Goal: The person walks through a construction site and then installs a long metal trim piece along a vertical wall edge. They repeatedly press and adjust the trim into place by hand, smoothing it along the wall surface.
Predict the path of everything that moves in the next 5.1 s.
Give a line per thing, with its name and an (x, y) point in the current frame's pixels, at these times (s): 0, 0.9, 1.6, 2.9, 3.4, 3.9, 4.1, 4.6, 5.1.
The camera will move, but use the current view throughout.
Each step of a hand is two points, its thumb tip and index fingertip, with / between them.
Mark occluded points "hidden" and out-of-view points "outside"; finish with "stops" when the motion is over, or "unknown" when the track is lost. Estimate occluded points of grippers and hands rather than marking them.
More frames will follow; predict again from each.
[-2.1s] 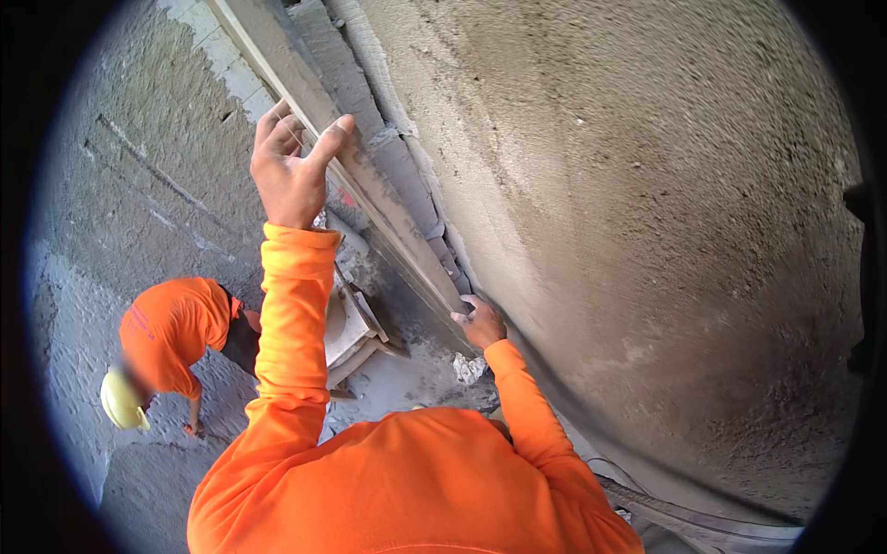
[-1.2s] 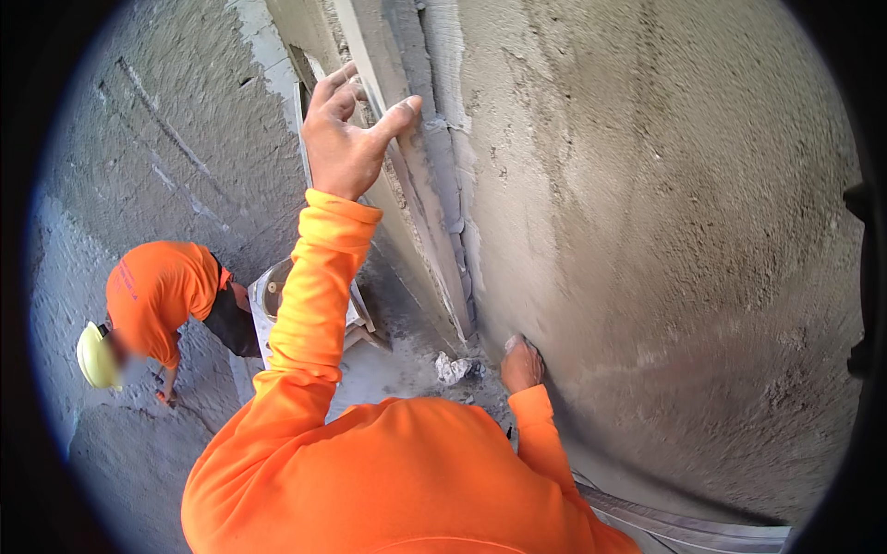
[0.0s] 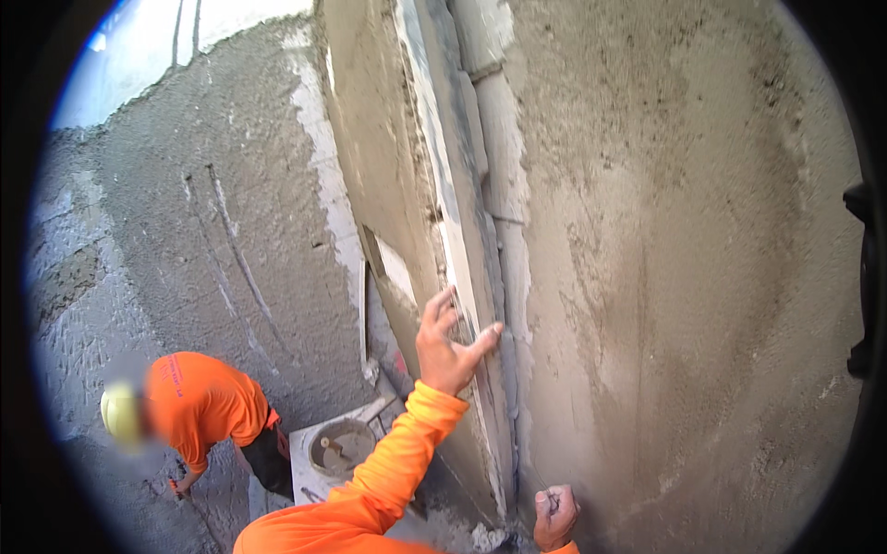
long metal trim piece: (464, 249) (432, 108) (435, 119) (468, 310) (483, 355) (471, 356) (471, 356) (501, 372) (558, 360)
left hand: (497, 332)/(469, 307) (496, 333)/(468, 315) (491, 331)/(466, 315) (485, 327)/(466, 308) (488, 327)/(470, 308) (487, 325)/(472, 309) (490, 327)/(473, 309) (506, 330)/(472, 313) (469, 381)/(456, 360)
right hand: (538, 494)/(544, 490) (485, 386)/(505, 363) (485, 383)/(501, 363) (519, 512)/(508, 511) (518, 496)/(521, 487) (499, 466)/(512, 455) (500, 467)/(512, 456) (505, 451)/(520, 434) (519, 447)/(531, 436)

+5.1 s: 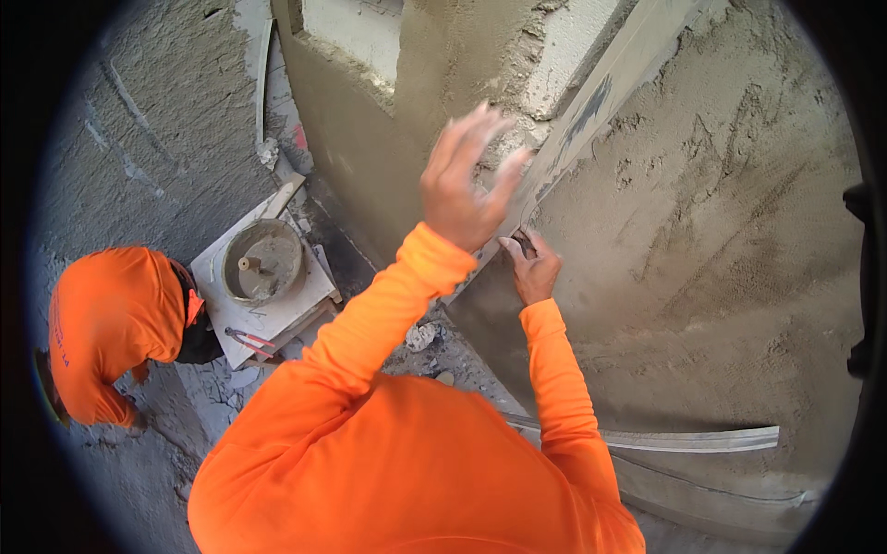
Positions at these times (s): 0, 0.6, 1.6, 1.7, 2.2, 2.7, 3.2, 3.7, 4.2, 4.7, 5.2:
long metal trim piece: (561, 150) (621, 134) (564, 136) (548, 136) (554, 130) (545, 133) (552, 136) (552, 124) (551, 116) (586, 141) (511, 114)
left hand: (519, 161)/(506, 129) (498, 261)/(481, 242) (494, 255)/(478, 238) (492, 253)/(476, 237) (476, 249)/(466, 225) (454, 195)/(453, 175) (488, 237)/(484, 217) (461, 210)/(467, 199) (606, 70)/outside (635, 61)/outside (623, 58)/outside
right hand: (507, 241)/(518, 229) (513, 242)/(525, 231) (547, 252)/(564, 239) (546, 220)/(571, 203) (529, 176)/(558, 159) (532, 172)/(561, 154) (534, 178)/(566, 161) (529, 168)/(559, 151) (525, 170)/(552, 154) (543, 190)/(554, 172) (470, 260)/(486, 247)

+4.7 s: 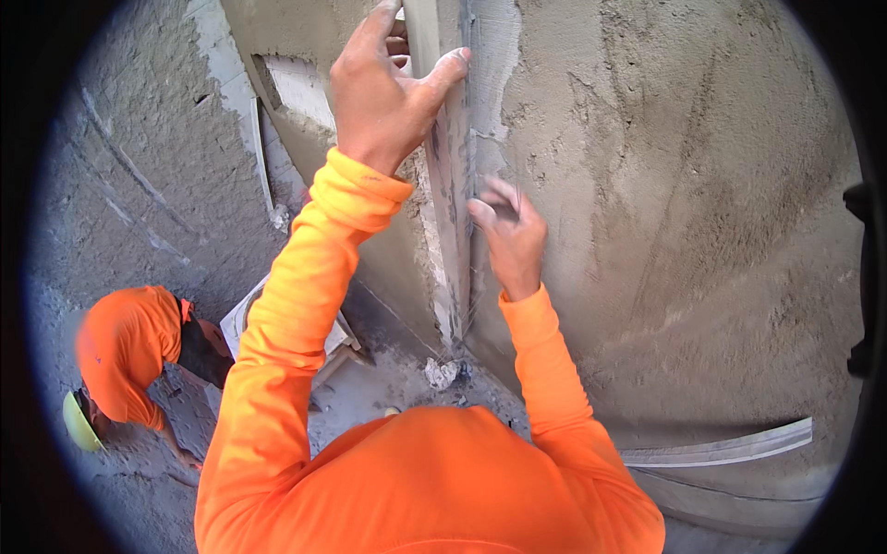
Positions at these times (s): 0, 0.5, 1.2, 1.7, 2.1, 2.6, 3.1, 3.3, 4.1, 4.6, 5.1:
long metal trim piece: (449, 152) (427, 147) (421, 103) (417, 118) (407, 94) outside outside outside stops
left hand: (466, 55)/outside (457, 58)/(399, 9) (461, 49)/(411, 8) (451, 44)/outside (452, 50)/(404, 1) (444, 62)/(399, 14) (449, 57)/(405, 14) stops
right hand: (468, 210)/(484, 190) (449, 293)/(466, 278) (445, 293)/(461, 280) (441, 294)/(458, 279) (442, 296)/(456, 284) (434, 286)/(444, 278) (437, 280)/(450, 268) stops

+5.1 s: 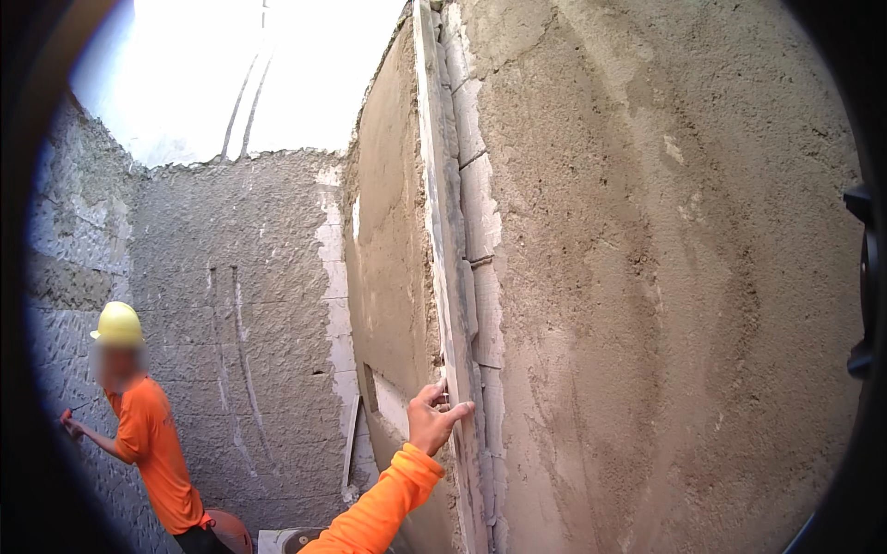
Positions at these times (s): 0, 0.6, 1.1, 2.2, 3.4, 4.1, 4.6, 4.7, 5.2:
long metal trim piece: (448, 284) (441, 291) (436, 326) (467, 462) (474, 497) (472, 486) (476, 472) (478, 468) (471, 382)
right hand: outside outside outside outside outside outside outside outside (537, 532)/(526, 546)

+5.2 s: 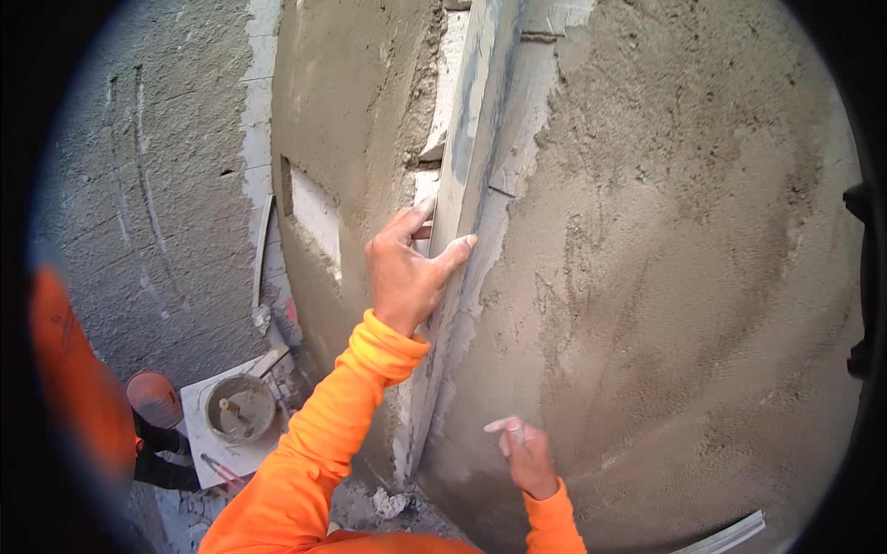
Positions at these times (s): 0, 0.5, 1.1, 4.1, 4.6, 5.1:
long metal trim piece: (459, 208) (519, 76) (534, 12) (472, 333) (416, 346) (415, 346)
left hand: (469, 240)/(436, 201) (481, 253)/(453, 208) (451, 273)/(441, 227) (428, 435)/(412, 415) (430, 385)/(406, 362) (433, 376)/(408, 358)
right hand: (507, 421)/(487, 432) (533, 92)/(558, 76) (526, 85)/(566, 73) unknown

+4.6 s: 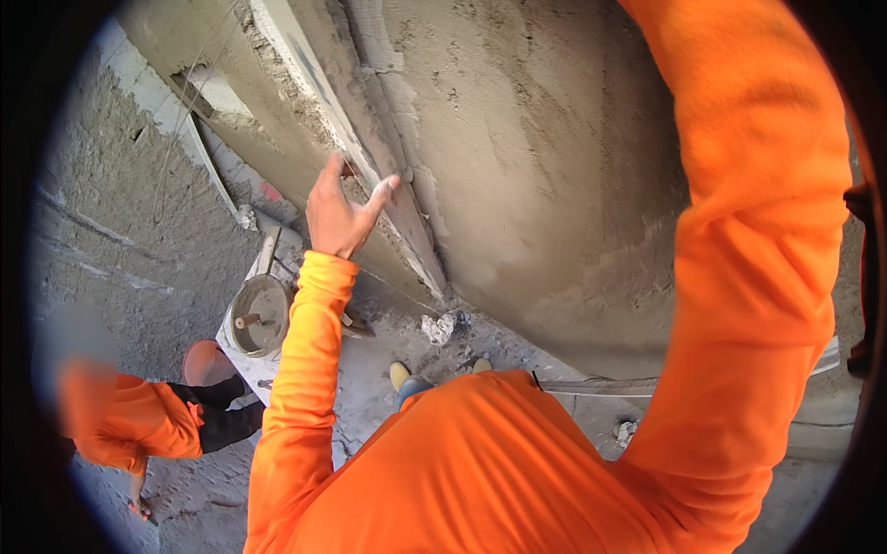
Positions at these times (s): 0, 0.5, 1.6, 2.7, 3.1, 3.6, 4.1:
long metal trim piece: (358, 145) (354, 145) (346, 120) (352, 136) (344, 125) (351, 135) (391, 154)

